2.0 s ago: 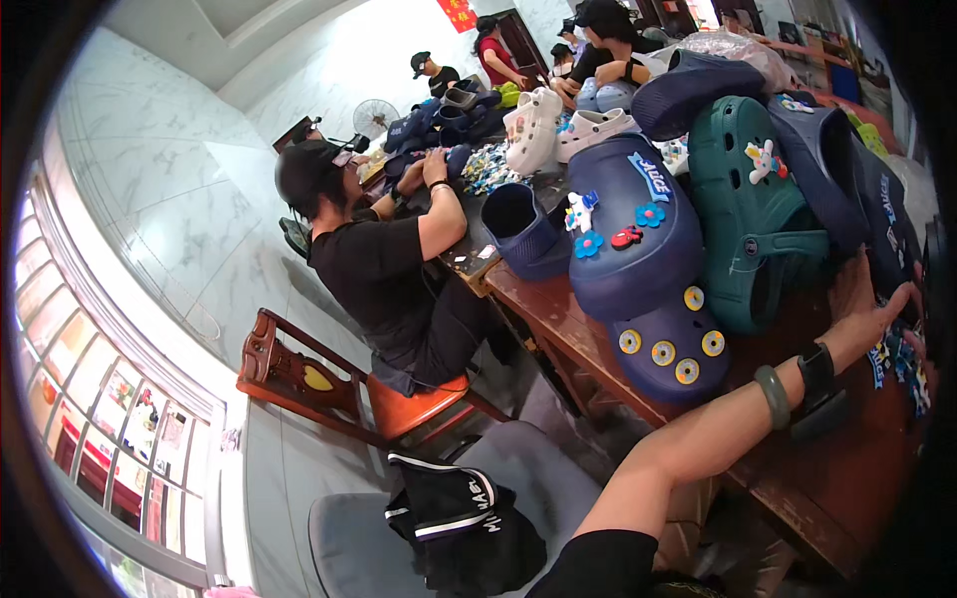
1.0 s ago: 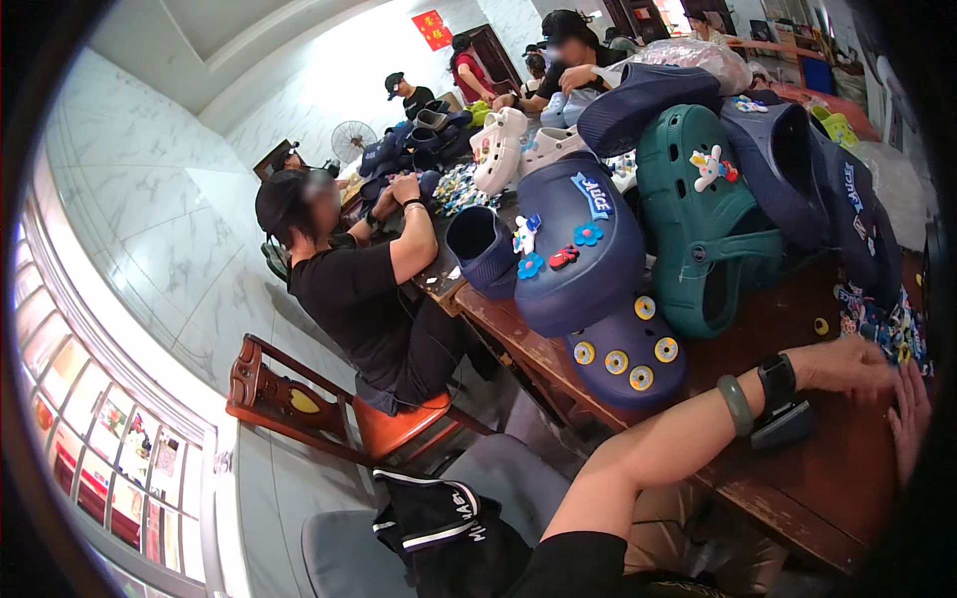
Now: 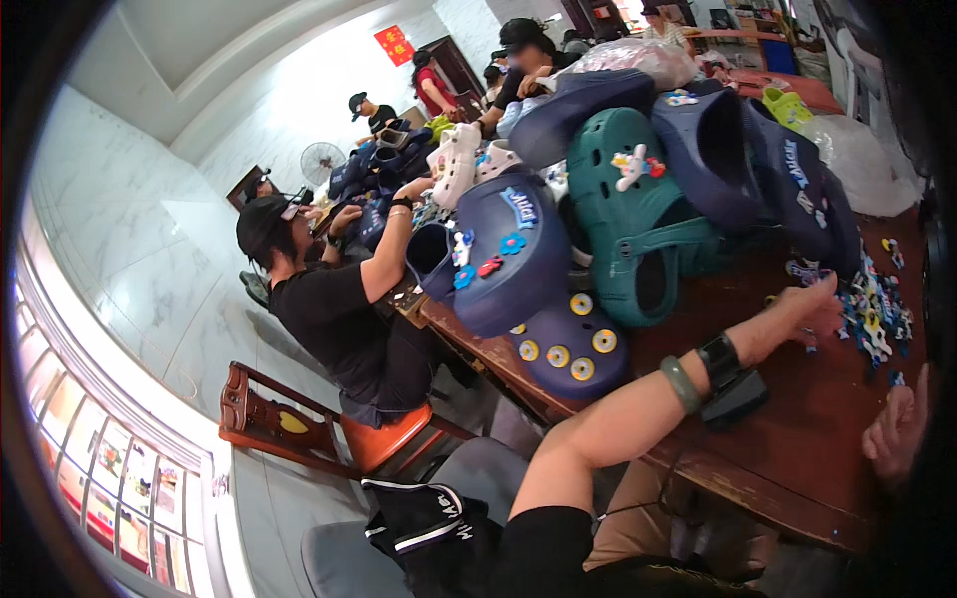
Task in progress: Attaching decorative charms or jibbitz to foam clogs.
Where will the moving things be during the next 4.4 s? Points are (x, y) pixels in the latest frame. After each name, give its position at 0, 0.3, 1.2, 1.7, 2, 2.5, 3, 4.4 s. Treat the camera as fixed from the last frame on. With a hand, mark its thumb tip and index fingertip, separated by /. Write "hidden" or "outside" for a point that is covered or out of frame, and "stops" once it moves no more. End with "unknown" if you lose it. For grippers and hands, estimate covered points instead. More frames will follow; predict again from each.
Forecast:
navy foam clog: (801, 188) (801, 188) (801, 188) (801, 188) (796, 182) (860, 135) (772, 429) (786, 417)
pile of colorful charms: (867, 306) (860, 305) (852, 318) (838, 313) (849, 324) (854, 306) stops
blue Alice banner charm: (794, 161) (794, 161) (794, 161) (794, 161) (805, 212) (812, 320) (790, 443) (830, 458)
letter N charm: (804, 202) (804, 202) (804, 202) (804, 202) hidden hidden hidden (857, 452)
left hand: (829, 286)/(837, 313) (811, 347)/(812, 302) (800, 364)/(799, 272) (803, 369)/(809, 282) (825, 361)/(819, 276) (835, 293)/(826, 230) (734, 463)/(727, 444) (818, 435)/(800, 432)
right hand: (917, 375)/(889, 421) (894, 374)/(900, 336) (835, 388)/(848, 320) (837, 282)/(847, 234) (794, 190)/(783, 137) (900, 232)/(891, 152) (798, 461)/(800, 394) (843, 366)/(840, 370)

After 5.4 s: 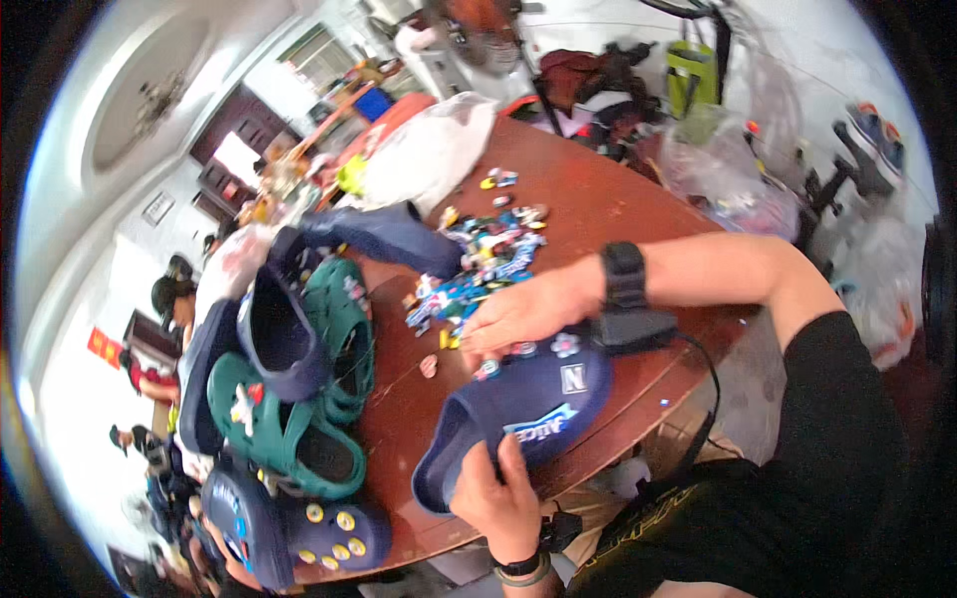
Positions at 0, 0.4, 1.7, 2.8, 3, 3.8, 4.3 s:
navy foam clog: (511, 416) (511, 419) (482, 409) stops
blue Alice banner charm: (541, 425) (535, 437) (504, 409) (475, 318) stops
pale flower charm: (565, 345) (560, 355) (533, 336) (532, 352) hidden hidden hidden
letter N charm: (573, 378) (568, 388) hidden (539, 390) (540, 391) (549, 388) (550, 387)
small pastel charm: (487, 368) (482, 377) hidden (457, 370) (458, 370) (462, 368) hidden
left hand: (510, 439)/(493, 444) (501, 447)/(487, 454) (504, 426)/(499, 393) (481, 459)/(450, 454) (483, 460)/(452, 457) (488, 457)/(455, 454) (489, 454)/(457, 452)
right hand: (460, 358)/(476, 374) (518, 371)/(499, 368) (524, 424)/(532, 403) (533, 376)/(483, 345) (525, 373)/(491, 342) (471, 335)/(478, 331) (451, 362)/(468, 363)

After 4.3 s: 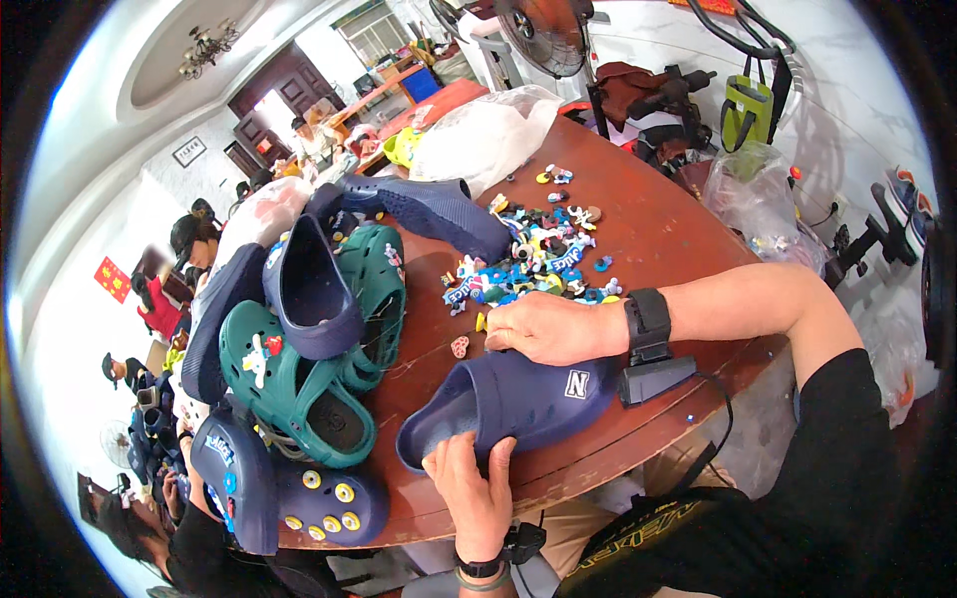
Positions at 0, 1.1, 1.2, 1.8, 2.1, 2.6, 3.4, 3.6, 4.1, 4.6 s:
navy foam clog: (508, 401) (510, 391) (510, 391) (505, 399) (502, 398) (499, 396) (502, 395) (507, 392) (497, 427) (525, 415)
left hand: (510, 441)/(478, 434) (497, 439)/(467, 436) (498, 438)/(468, 434) (513, 438)/(480, 429) (519, 429)/(487, 422) (523, 427)/(489, 423) (519, 427)/(488, 423) (518, 433)/(487, 432) (478, 479)/(452, 482) (518, 466)/(492, 470)
right hand: (490, 342)/(504, 346) (510, 314)/(515, 304) (524, 338)/(515, 307) (565, 387)/(545, 342) (569, 372)/(552, 342) (560, 384)/(572, 375) (564, 364)/(595, 341) (564, 276)/(574, 270) (574, 320)/(560, 301) (566, 275)/(559, 266)

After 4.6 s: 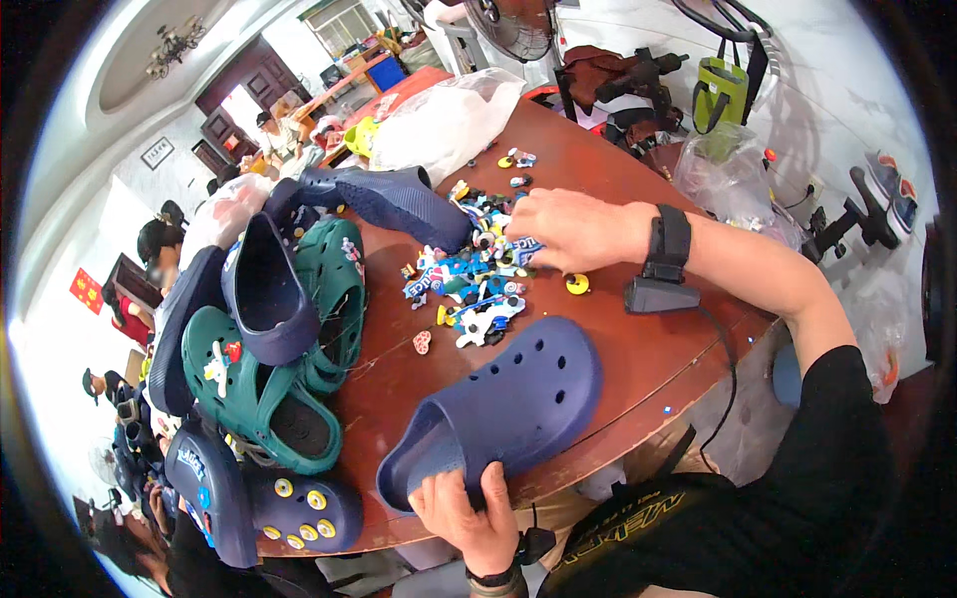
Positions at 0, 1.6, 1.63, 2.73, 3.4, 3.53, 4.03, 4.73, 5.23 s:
navy foam clog: (493, 411) (480, 432) (478, 431) (481, 425) (472, 403) (473, 404) (464, 415) (462, 401) (461, 409)
blue Alice banner charm: hidden (545, 251) (545, 251) (545, 251) (545, 251) (547, 250) (492, 400) (492, 426) (494, 416)
white rabbit charm: hidden (573, 398) (575, 393) (468, 370) (454, 361) (452, 361) (458, 355) (467, 351) (465, 350)
left hand: (490, 465)/(462, 470) (556, 445)/(547, 423) (557, 441)/(558, 410) (487, 452)/(460, 466) (460, 448)/(434, 457) (456, 446)/(432, 454) (460, 439)/(437, 447) (467, 439)/(458, 450) (493, 427)/(466, 444)
right hand: (531, 262)/(523, 253) (498, 370)/(492, 354) (500, 371)/(492, 354) (497, 371)/(484, 361) (547, 246)/(543, 241) (548, 260)/(545, 251) (520, 400)/(505, 383) (554, 442)/(520, 419) (557, 441)/(526, 419)

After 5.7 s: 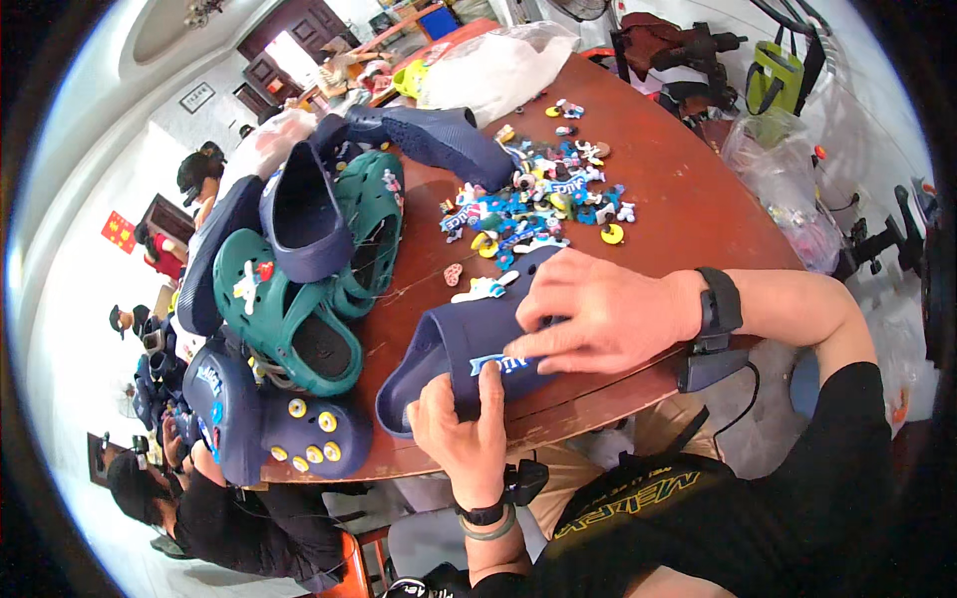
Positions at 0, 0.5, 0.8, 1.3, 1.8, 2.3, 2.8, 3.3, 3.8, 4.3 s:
navy foam clog: (476, 347) (493, 336) (478, 345) (491, 339) (489, 341) (487, 348) (483, 350) (481, 346) (481, 343) (480, 351)
round yellow charm: (612, 233) (612, 233) (612, 233) (608, 235) (554, 273) (536, 265) (536, 271) (529, 264) (525, 265) hidden
right hand: (552, 361)/(530, 351) (557, 398)/(536, 376) (536, 340)/(527, 338) (611, 250)/(611, 238) (551, 269)/(540, 263) (524, 262)/(525, 260) (532, 270)/(540, 265) (525, 272)/(523, 264) (527, 275)/(517, 271) (512, 284)/(531, 259)

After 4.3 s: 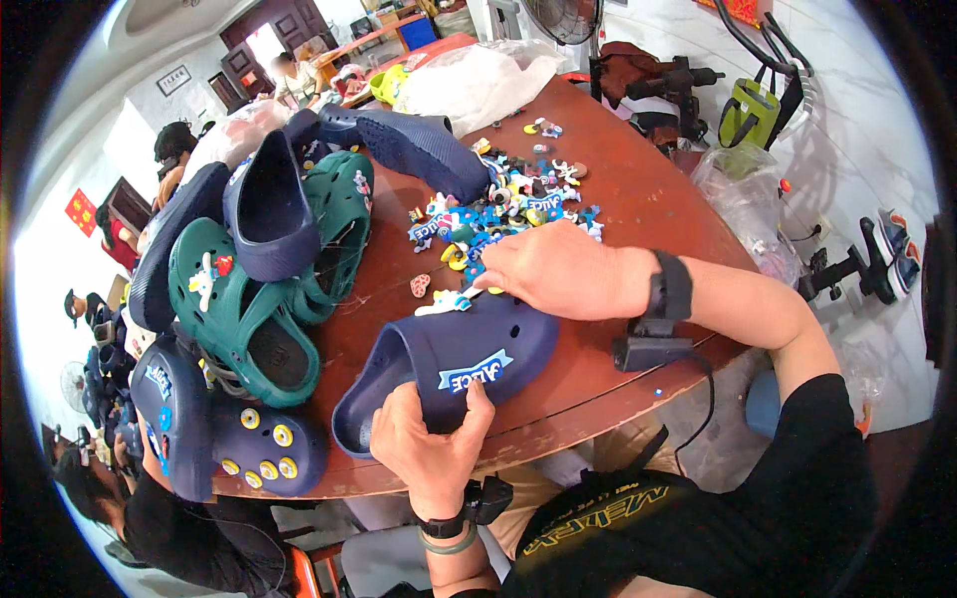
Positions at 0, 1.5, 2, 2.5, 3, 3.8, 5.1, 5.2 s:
blue Alice banner charm: (476, 372) (465, 375) (460, 377) (455, 381) (464, 378) (459, 383) (497, 367) (497, 365)
letter N charm: hidden hidden hidden hidden (505, 332) (500, 345) (527, 332) (527, 333)
small white figure charm: hidden hidden hidden hidden (598, 221) (601, 220) (521, 303) (523, 302)
left hand: (471, 388)/(438, 391) (463, 387)/(429, 395) (458, 388)/(420, 395) (455, 392)/(417, 398) (462, 391)/(425, 402) (457, 395)/(413, 402) (495, 377)/(453, 406) (495, 377)/(454, 404)
right hand: (485, 298)/(505, 273) (481, 281)/(485, 281) (511, 210)/(512, 213) (571, 244)/(567, 224) (527, 341)/(525, 330) (577, 236)/(585, 235) (560, 302)/(543, 302) (561, 299)/(542, 301)

